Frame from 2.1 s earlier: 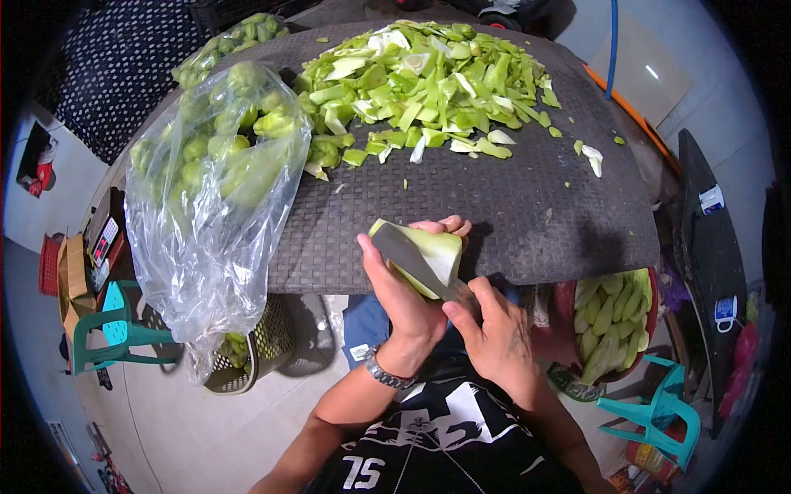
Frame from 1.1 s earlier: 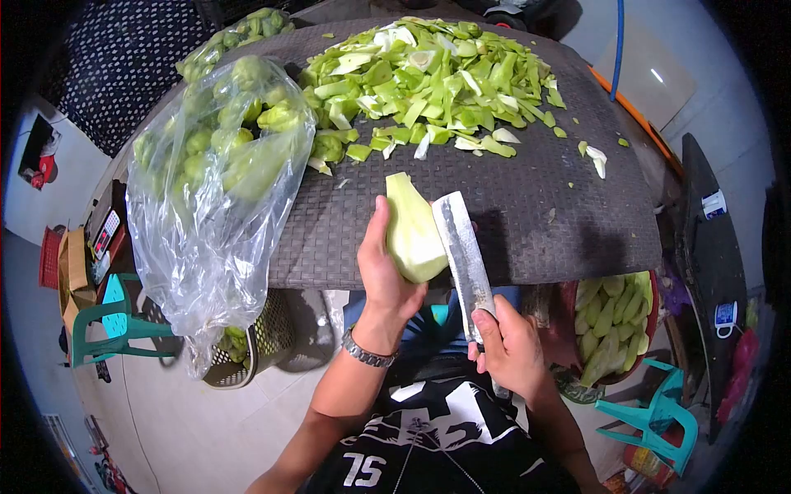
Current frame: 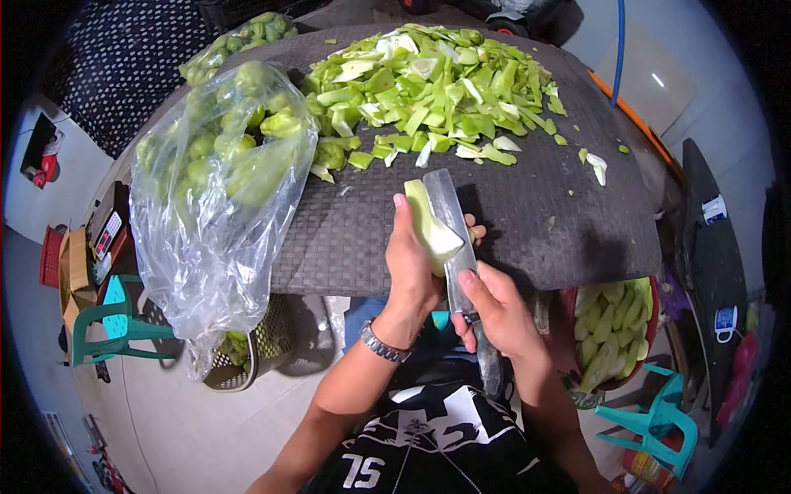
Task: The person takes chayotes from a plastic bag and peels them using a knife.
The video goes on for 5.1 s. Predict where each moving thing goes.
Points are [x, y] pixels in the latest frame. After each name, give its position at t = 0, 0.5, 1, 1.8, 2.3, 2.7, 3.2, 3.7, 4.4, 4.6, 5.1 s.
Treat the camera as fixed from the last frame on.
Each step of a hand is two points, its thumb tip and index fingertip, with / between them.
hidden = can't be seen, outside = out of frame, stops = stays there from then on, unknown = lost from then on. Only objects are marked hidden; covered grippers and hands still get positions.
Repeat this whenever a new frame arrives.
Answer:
kitchen knife: [457, 247] [453, 237] [455, 148] [496, 188] [515, 200] [694, 289] [656, 301] [677, 315] [671, 240] [660, 233] [604, 210]
peeled chayote half: [430, 228] [421, 222] [413, 242] [483, 240] [506, 251] [671, 290] hidden hidden hidden hidden hidden
whole green chayote: [261, 174] [261, 174] [261, 174] [261, 174] [261, 174] [261, 174] [261, 174] [261, 174] [261, 174] [261, 174] [361, 225]
left hand: [394, 196]/[450, 200] [397, 189]/[447, 189] [380, 207]/[432, 216] [479, 229]/[478, 203] [487, 205]/[488, 187] [382, 202]/[361, 169] [258, 131]/[257, 125] [276, 136]/[278, 118] [233, 118]/[237, 102] [211, 122]/[200, 103] [300, 251]/[333, 202]
right hand: [465, 271]/[447, 283] [447, 266]/[445, 271] [457, 107]/[449, 168] [480, 241]/[490, 230] [497, 256]/[516, 252] [670, 286]/[678, 299] [637, 315]/[647, 323] [660, 318]/[659, 328] [650, 241]/[644, 253] [639, 236]/[634, 250] [579, 209]/[591, 219]

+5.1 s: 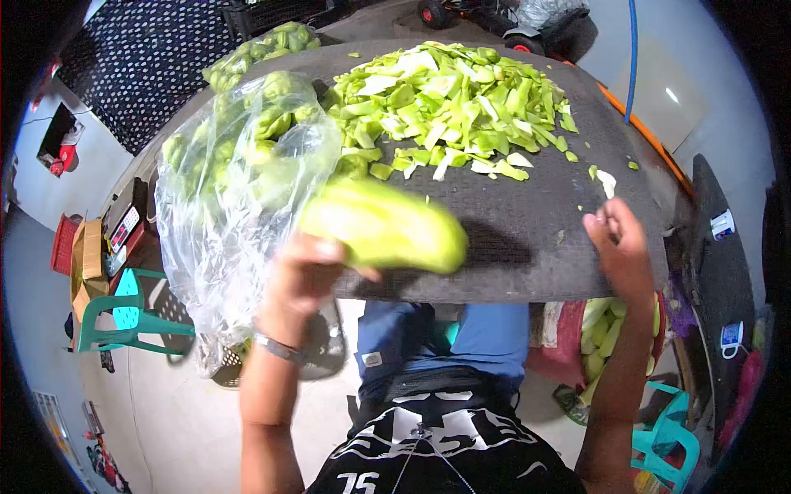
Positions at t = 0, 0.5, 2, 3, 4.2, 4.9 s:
kitchen knife: [608, 222] [588, 226] [452, 128] [486, 89] [431, 154] [424, 126]
whole green chayote: [383, 227] [471, 243] [467, 162] [448, 133] [438, 139] [452, 154]
left hand: [324, 249]/[356, 208] [434, 217]/[465, 208] [465, 169]/[460, 144] [414, 107]/[440, 108] [458, 161]/[427, 120] [461, 181]/[445, 136]
right hand: [585, 221]/[596, 231] [568, 225]/[579, 246] [470, 147]/[477, 130] [494, 94]/[471, 124] [441, 177]/[457, 103] [444, 142]/[462, 119]

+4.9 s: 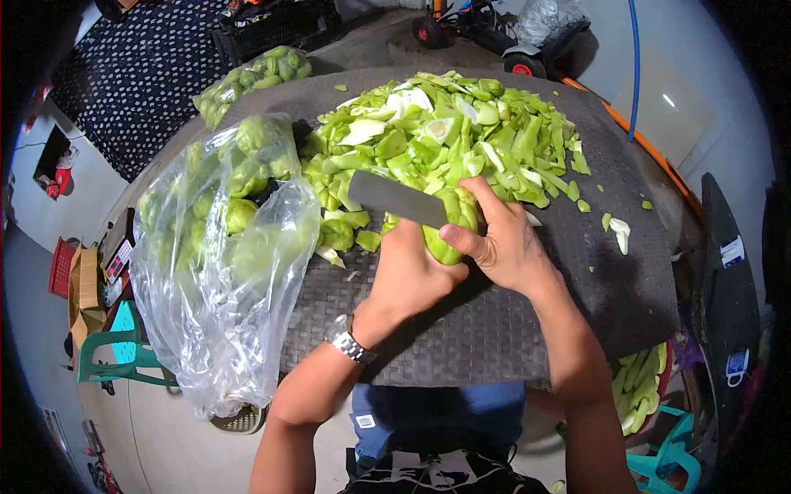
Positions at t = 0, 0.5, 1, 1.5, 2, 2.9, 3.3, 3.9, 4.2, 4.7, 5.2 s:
kitchen knife: [414, 205] [417, 212] [483, 192] [432, 219] [469, 203] [421, 210] [415, 241] [435, 187] [461, 167] [424, 234] [447, 169]
whole green chayote: [450, 227] [457, 229] [444, 226] [424, 224] [468, 260] [426, 241] [431, 237] [444, 250] [443, 231] [435, 222] [463, 243]
left hand: [459, 264]/[440, 209] [464, 266]/[454, 214] [450, 269]/[442, 201] [448, 250]/[441, 209] [472, 293]/[458, 239] [402, 184]/[453, 223] [407, 185]/[455, 217] [428, 193]/[452, 224] [458, 237]/[449, 205] [450, 242]/[425, 188] [482, 279]/[462, 215]
right hand: [439, 234]/[462, 189] [444, 238]/[466, 192] [497, 193]/[486, 198] [451, 243]/[464, 194] [470, 202]/[473, 214] [447, 235]/[460, 181] [429, 267]/[454, 191] [460, 223]/[473, 198] [496, 174]/[504, 169] [435, 264]/[453, 178] [469, 204]/[485, 183]

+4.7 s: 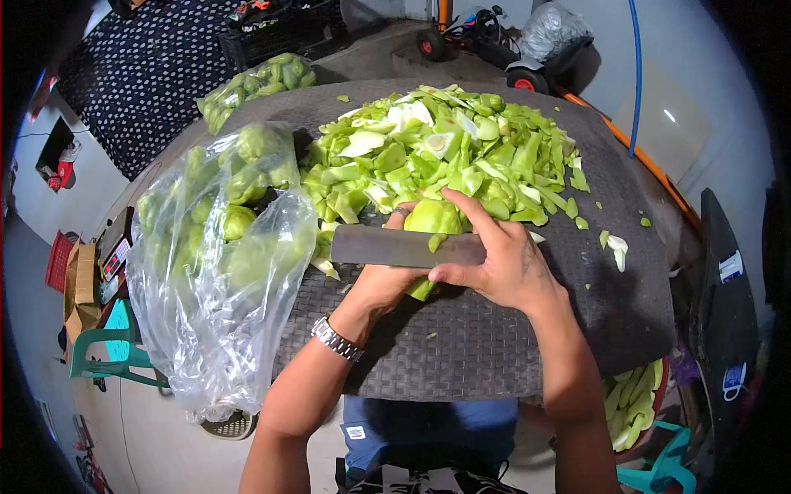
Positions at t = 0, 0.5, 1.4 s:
kitchen knife: [420, 249] [445, 185] [479, 172]
whole green chayote: [431, 237] [459, 260] [410, 230]
left hand: [446, 258]/[422, 203] [477, 296]/[459, 232] [360, 187]/[409, 204]
right hand: [430, 280]/[451, 194] [466, 221]/[483, 199] [506, 185]/[504, 206]

